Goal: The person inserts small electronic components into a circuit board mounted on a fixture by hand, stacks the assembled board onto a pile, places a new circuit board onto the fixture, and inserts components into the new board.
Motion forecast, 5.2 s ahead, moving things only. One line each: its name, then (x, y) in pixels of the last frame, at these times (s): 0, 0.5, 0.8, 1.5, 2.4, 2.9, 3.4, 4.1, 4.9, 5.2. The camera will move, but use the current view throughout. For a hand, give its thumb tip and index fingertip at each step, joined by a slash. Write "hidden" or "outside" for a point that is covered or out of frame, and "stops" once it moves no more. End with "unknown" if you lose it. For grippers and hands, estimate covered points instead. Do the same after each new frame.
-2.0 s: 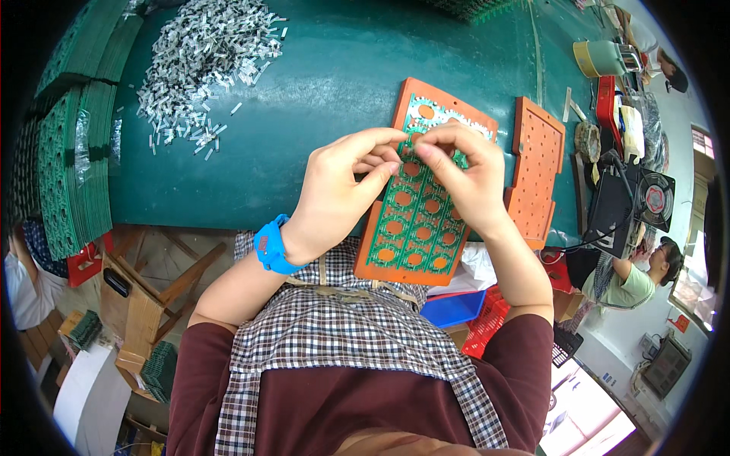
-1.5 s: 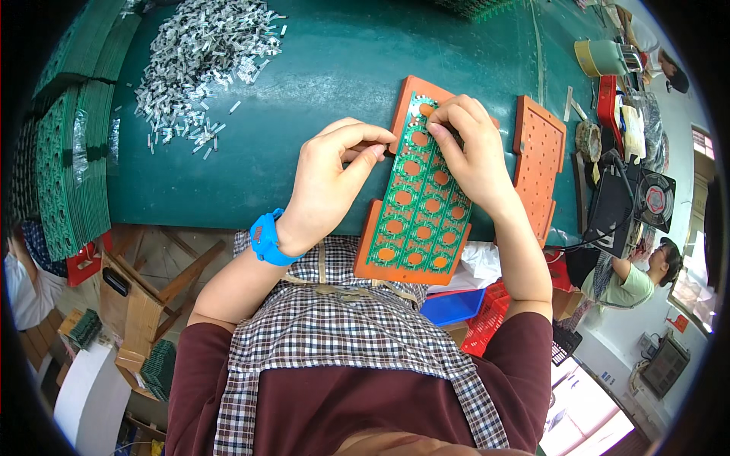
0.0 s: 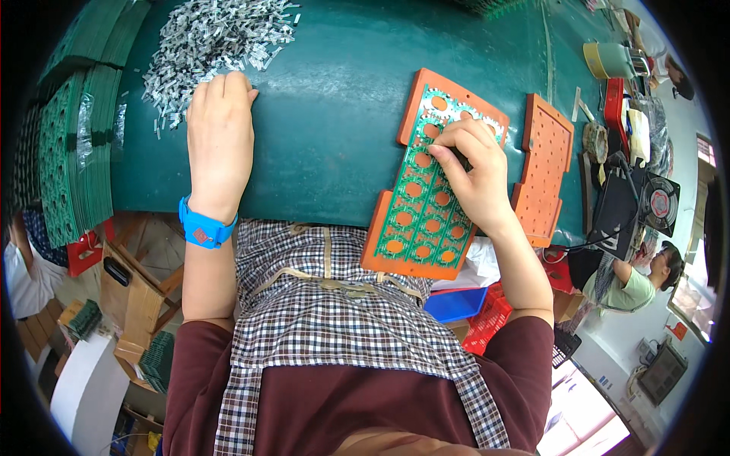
small grey electronic component: hidden (386, 173) (405, 197) (419, 171) hidden hidden hidden hidden hidden hidden
small grey electronic component: hidden hidden hidden hidden hidden (344, 131) (371, 165) (421, 204) (402, 216) (401, 207)
small grey electronic component: hidden hidden hidden hidden hidden hidden hidden hidden (377, 186) (391, 201)
left hand: (248, 92)/(242, 89) (375, 161)/(377, 167) (403, 189)/(405, 195) (238, 103)/(230, 100) (398, 181)/(404, 134) (335, 128)/(351, 115) (360, 160)/(368, 148) (388, 192)/(399, 164) (369, 185)/(376, 151) (379, 197)/(395, 161)
right hand: (434, 149)/(440, 146) (428, 160)/(432, 146) (419, 207)/(412, 194) (426, 176)/(428, 171) (411, 195)/(411, 176) (419, 200)/(424, 196) (416, 202)/(421, 197) (424, 211)/(428, 207) (408, 220)/(413, 215) (408, 212)/(411, 206)

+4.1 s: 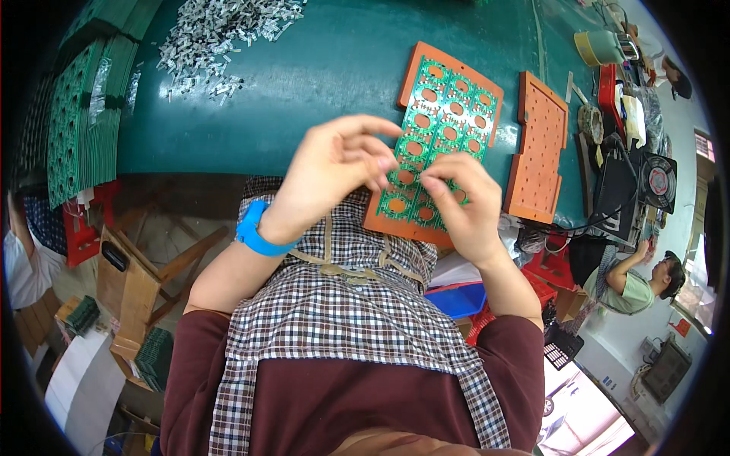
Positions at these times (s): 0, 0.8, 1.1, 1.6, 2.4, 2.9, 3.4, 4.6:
small grey electronic component: (421, 176) (403, 190) (402, 182) hidden hidden hidden hidden hidden
small grey electronic component: hidden (377, 156) (391, 170) (396, 171) (406, 220) (427, 183) (425, 186) hidden
handful of small grey electronic components: hidden hidden hidden hidden hidden hidden (318, 93) (386, 145)
left hand: (388, 159)/(399, 135) (369, 155)/(376, 123) (380, 166)/(395, 131) (381, 165)/(392, 126) (400, 220)/(432, 167) (224, 82)/(219, 74) (313, 88)/(319, 65) (385, 140)/(389, 133)
right hand: (424, 183)/(428, 178) (409, 196)/(413, 189) (409, 188)/(412, 179) (408, 186)/(407, 172) (408, 223)/(412, 214) (433, 188)/(436, 183) (427, 190)/(432, 182) (438, 162)/(442, 157)

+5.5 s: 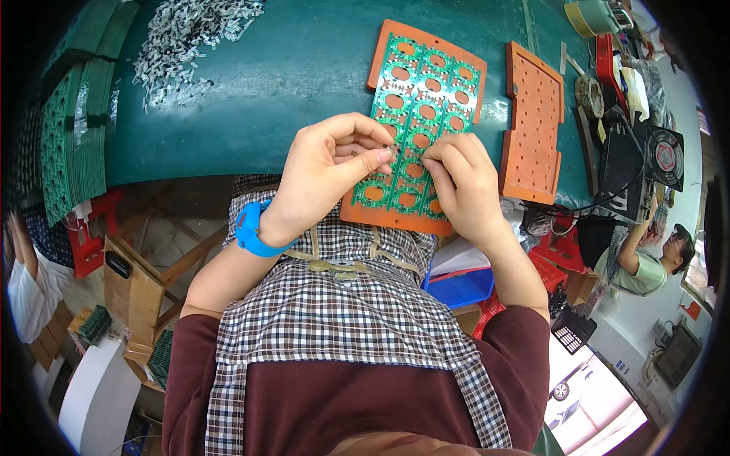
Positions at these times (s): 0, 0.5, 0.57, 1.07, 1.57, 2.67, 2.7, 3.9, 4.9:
handful of small grey electronic components: (391, 154) (392, 153) (392, 154) (401, 162) (404, 167) (395, 160) (395, 160) (386, 143) (386, 133)
left hand: (387, 152)/(388, 141) (387, 154)/(390, 142) (387, 156)/(392, 144) (396, 165)/(401, 147) (399, 171)/(404, 149) (386, 158)/(396, 146) (386, 159)/(396, 147) (380, 143)/(402, 125) (375, 127)/(388, 127)
right hand: (428, 163)/(431, 157) (428, 163)/(431, 155) (428, 165)/(430, 155) (425, 177)/(429, 158) (424, 178)/(431, 168) (436, 138)/(441, 134) (436, 138)/(442, 135) (448, 115)/(449, 108) (436, 130)/(441, 120)

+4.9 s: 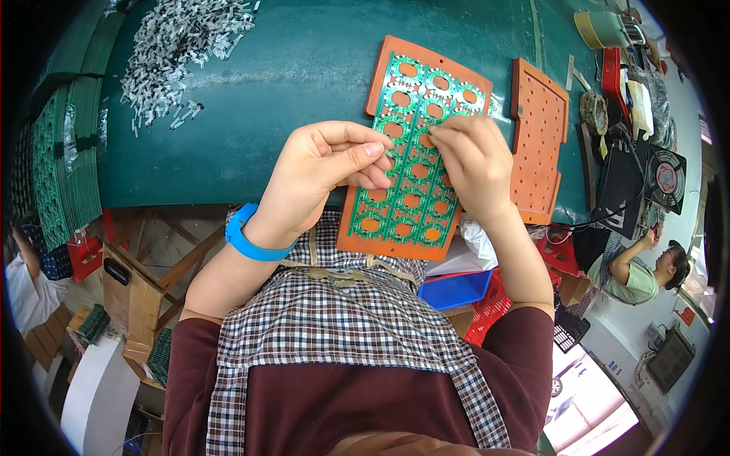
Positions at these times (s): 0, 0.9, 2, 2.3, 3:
handful of small grey electronic components: (384, 149) (382, 132) (391, 152) (393, 149) (408, 164)
left hand: (373, 144)/(386, 143) (385, 132)/(406, 123) (385, 143)/(389, 118) (382, 139)/(393, 117) (396, 156)/(401, 126)
right hand: (434, 142)/(440, 133) (452, 114)/(454, 106) (449, 112)/(450, 107) (444, 121)/(445, 111) (407, 178)/(416, 166)

